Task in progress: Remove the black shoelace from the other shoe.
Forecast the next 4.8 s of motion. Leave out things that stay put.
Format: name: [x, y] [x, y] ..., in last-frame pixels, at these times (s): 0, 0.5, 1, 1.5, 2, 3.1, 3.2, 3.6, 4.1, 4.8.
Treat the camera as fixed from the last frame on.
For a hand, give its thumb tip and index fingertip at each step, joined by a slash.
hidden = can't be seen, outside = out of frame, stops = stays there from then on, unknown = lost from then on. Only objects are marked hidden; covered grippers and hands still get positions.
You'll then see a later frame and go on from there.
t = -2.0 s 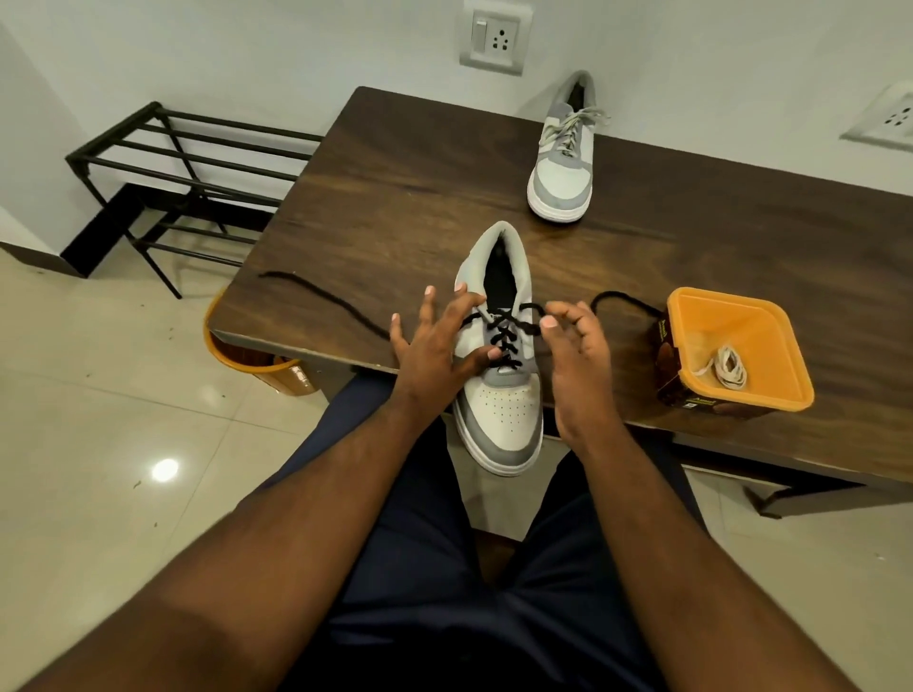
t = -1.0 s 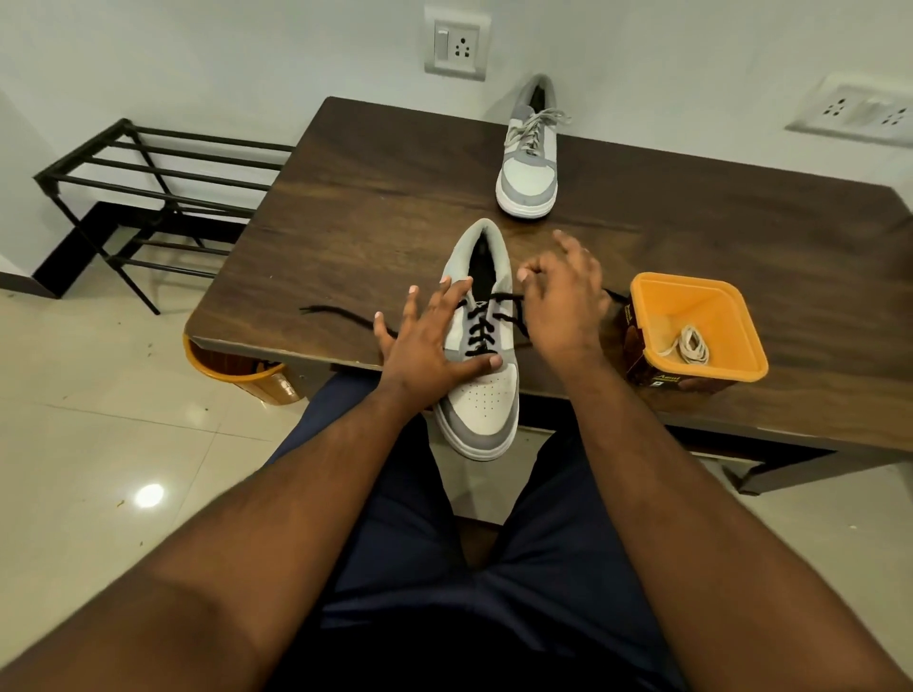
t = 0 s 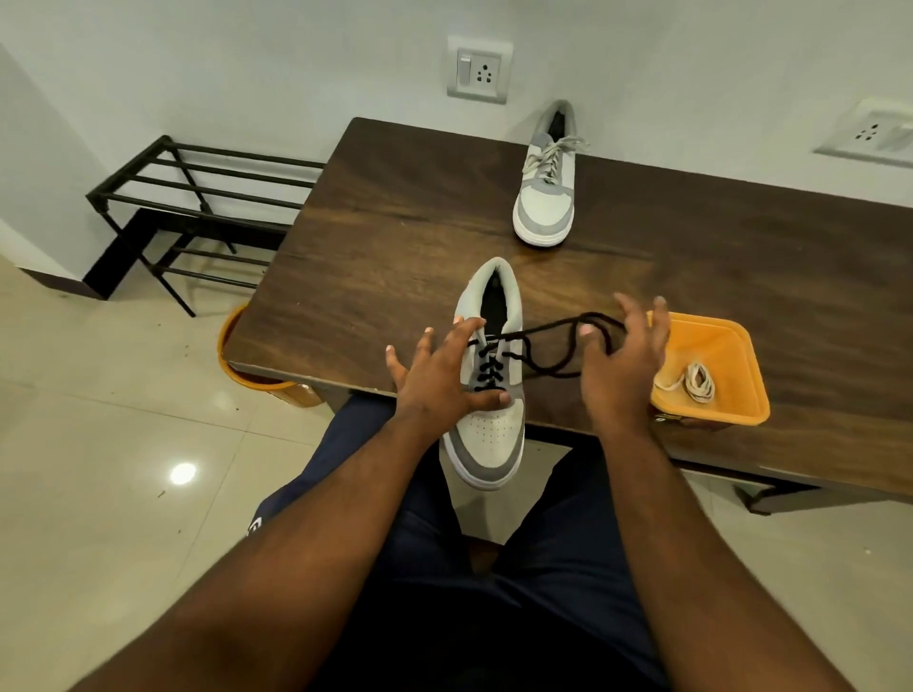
black shoelace: [531, 348] [500, 347] [559, 356] [536, 325] [526, 334] [500, 337] [514, 337] [485, 347] stops
white and grey sneaker: [486, 377] [488, 372] [491, 358] stops
left hand: [515, 394]/[481, 316] [515, 389]/[483, 311] [515, 371]/[488, 305] [501, 321]/[501, 325] [516, 316]/[512, 317] [471, 296]/[465, 269] [508, 320]/[512, 312] [393, 283]/[350, 257] [493, 365]/[484, 312] [496, 366]/[479, 318]
right hand: [590, 325]/[607, 300] [514, 325]/[513, 322] [637, 288]/[642, 280] [484, 374]/[506, 303] [480, 376]/[512, 317] [482, 376]/[513, 317] [479, 377]/[513, 317] [483, 379]/[512, 320] [493, 337]/[483, 327] [492, 337]/[500, 329]

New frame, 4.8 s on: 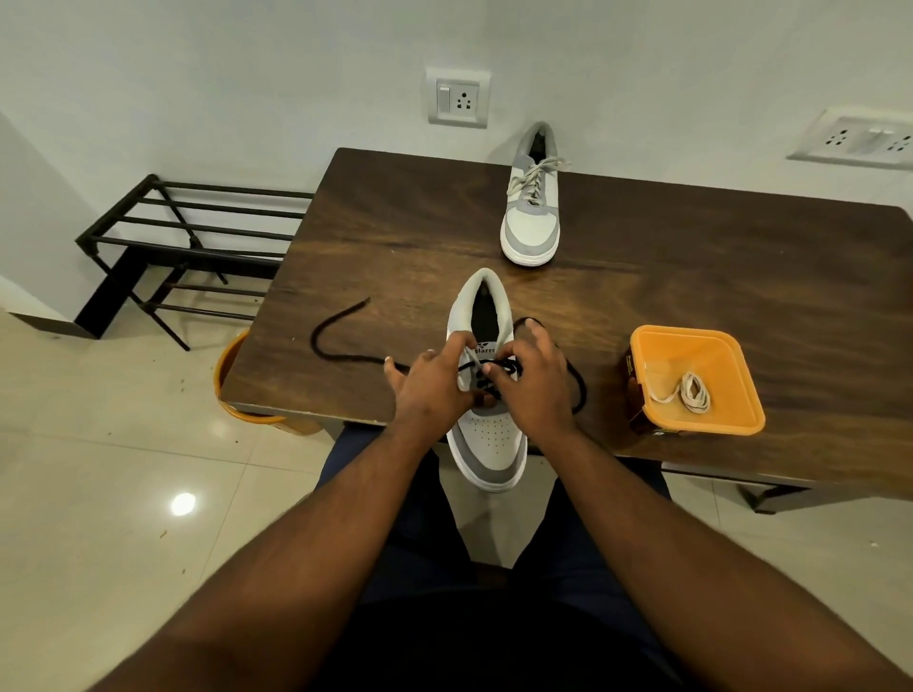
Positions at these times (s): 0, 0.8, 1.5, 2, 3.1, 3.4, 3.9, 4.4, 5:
black shoelace: [482, 371] [489, 369] [507, 356] [483, 373] [499, 375] [545, 374] [498, 379] [495, 379] [489, 372]
left hand: [494, 392]/[473, 346] [493, 393]/[473, 344] [494, 395]/[473, 343] [493, 392]/[472, 340] [494, 395]/[470, 341] [496, 376]/[482, 342] [489, 359]/[493, 359] [472, 353]/[468, 341] [416, 309]/[412, 309]
right hand: [487, 364]/[495, 355] [515, 340]/[514, 343] [561, 316]/[562, 310] [493, 357]/[484, 349] [503, 318]/[497, 316] [581, 253]/[612, 213] [502, 362]/[497, 326] [511, 344]/[514, 330] [511, 347]/[511, 333]

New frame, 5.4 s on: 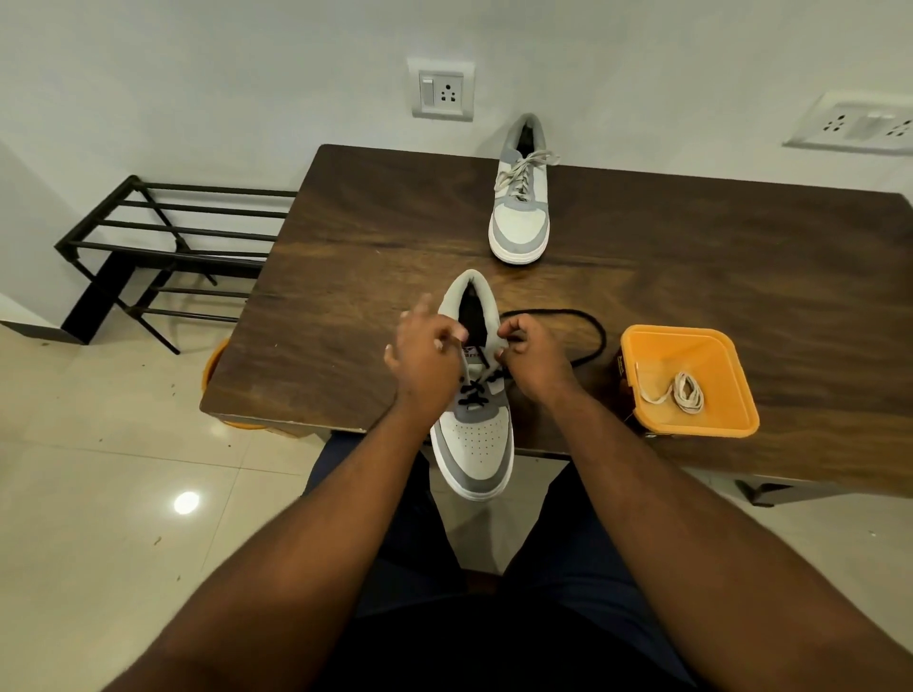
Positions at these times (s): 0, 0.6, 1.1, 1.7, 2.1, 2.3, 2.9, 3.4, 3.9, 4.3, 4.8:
left hand: [453, 333]/[462, 334] [471, 350]/[479, 354] [439, 332]/[414, 277] [476, 395]/[462, 348] [467, 387]/[457, 358] stops
right hand: [498, 353]/[497, 337] [501, 352]/[498, 338] [500, 350]/[497, 340] [476, 374]/[464, 366] [469, 377]/[468, 378] [469, 374]/[466, 375] [470, 375]/[474, 389] [461, 387]/[463, 389] [484, 367]/[480, 377] [473, 377]/[465, 367] [504, 364]/[493, 331]

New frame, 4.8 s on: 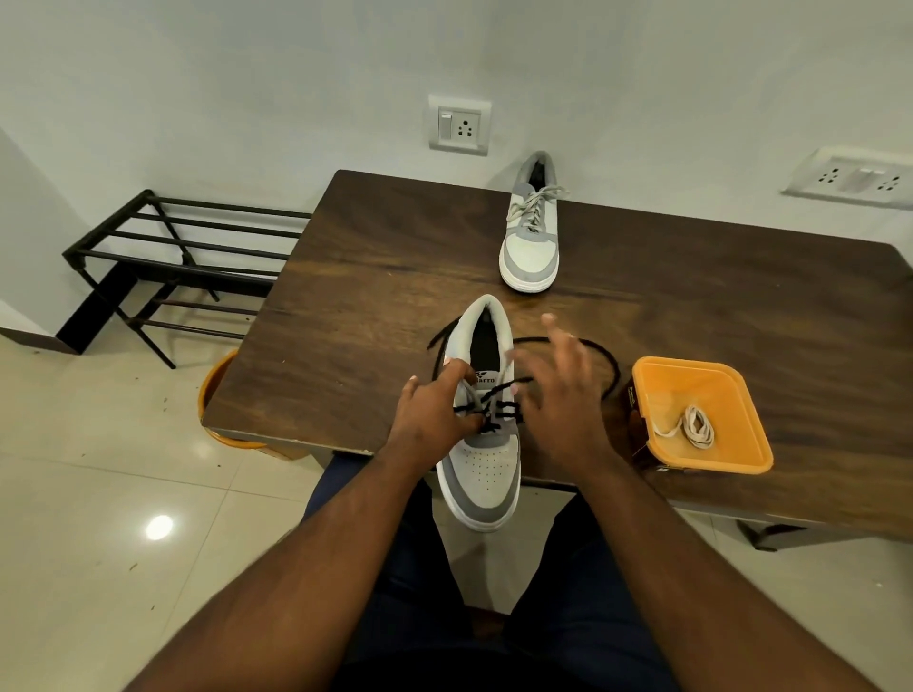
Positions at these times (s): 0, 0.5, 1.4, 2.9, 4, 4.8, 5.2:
black shoelace: [502, 402] [511, 391] [483, 396] [499, 388] [500, 395] [496, 393] [479, 393]
white and grey sneaker: [479, 415] [478, 413] [476, 403] [475, 394] stops
left hand: [483, 413]/[472, 379] [481, 409]/[469, 376] [484, 396]/[468, 364] [478, 378]/[485, 381] [477, 358]/[480, 349] [478, 371]/[485, 376] [364, 335]/[340, 314]
right hand: [518, 388]/[509, 354] [568, 340]/[569, 323] [481, 372]/[480, 368] [493, 347]/[493, 339] [516, 361]/[501, 358] stops

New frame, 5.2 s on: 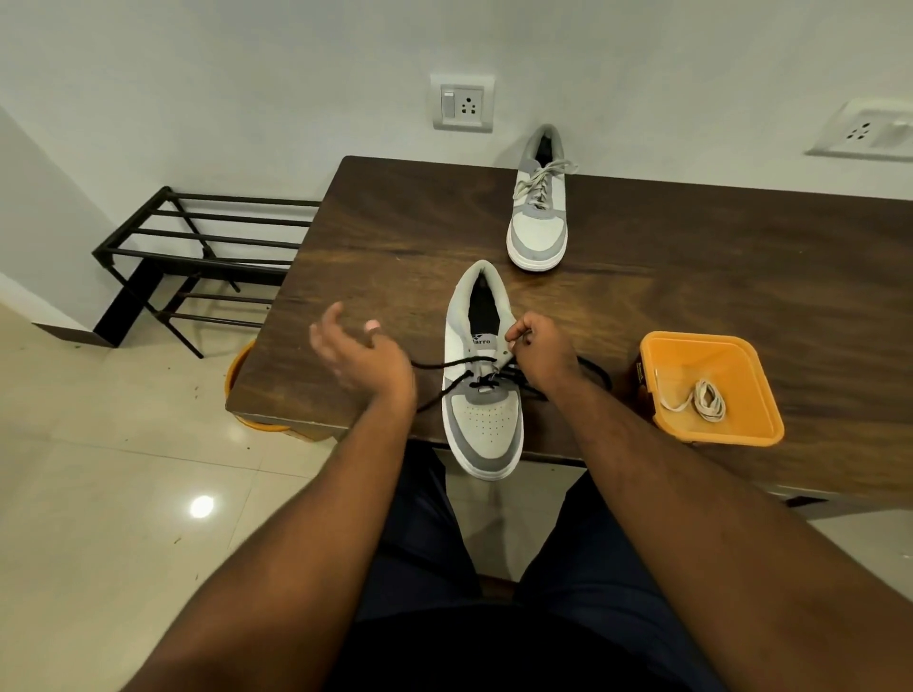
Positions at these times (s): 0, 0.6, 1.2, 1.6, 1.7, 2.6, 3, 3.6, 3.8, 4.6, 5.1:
black shoelace: [485, 374] [480, 380] [481, 382] [493, 380] [492, 382] [489, 392] [497, 401] [500, 400] [501, 399] [513, 406] [521, 412]
left hand: [372, 321]/[348, 301] [360, 305]/[330, 299] [491, 407]/[476, 324] [487, 407]/[504, 343] [487, 407]/[500, 346] stops
right hand: [520, 342]/[508, 338] [524, 342]/[508, 341] [482, 380]/[480, 375] [501, 379]/[492, 373] [499, 380]/[488, 376] [489, 378]/[505, 394] [495, 430]/[510, 439] [502, 416]/[515, 432] [500, 403]/[523, 421] [492, 375]/[513, 388] [516, 416]/[530, 425]

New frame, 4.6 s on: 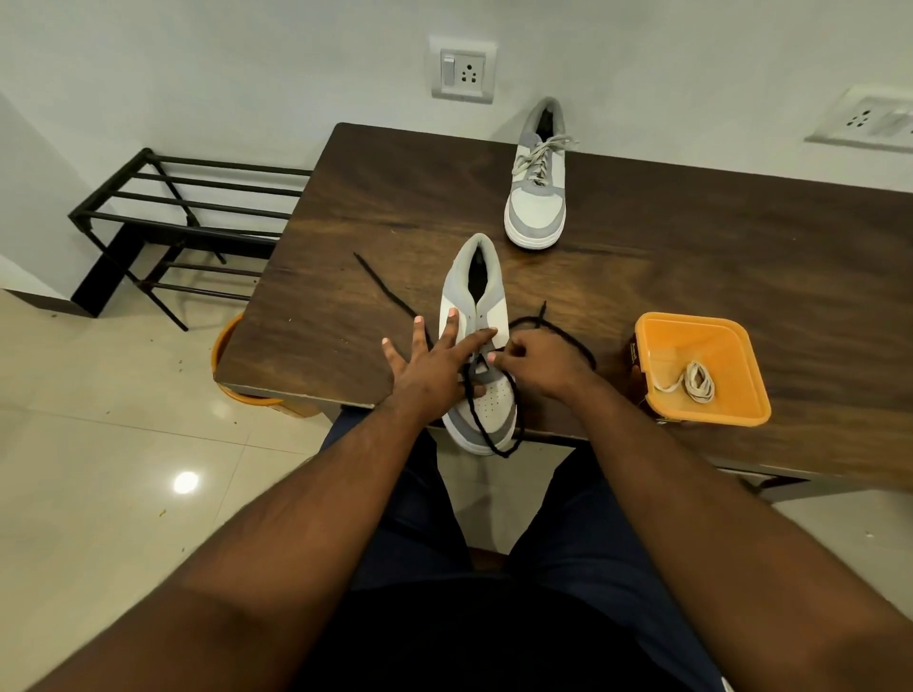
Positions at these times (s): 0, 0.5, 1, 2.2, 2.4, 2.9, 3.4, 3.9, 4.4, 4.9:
black shoelace: [508, 382] [517, 388] [512, 390] [541, 420] [520, 396] [525, 418] [549, 390] [495, 370] [485, 411] [489, 366]
left hand: [483, 381]/[493, 324] [485, 383]/[494, 323] [484, 382]/[494, 324] [483, 382]/[491, 324] [483, 384]/[492, 325] [484, 382]/[492, 325] [483, 385]/[490, 319] [474, 356]/[462, 370] [457, 422]/[455, 424] [476, 366]/[459, 376]
right hand: [487, 351]/[509, 364] [511, 392]/[525, 401] [519, 402]/[519, 405] [493, 368]/[504, 372] [510, 397]/[519, 403] [495, 371]/[499, 378] [567, 295]/[569, 304] [476, 375]/[497, 348] [479, 383]/[501, 363] [475, 378]/[495, 370]

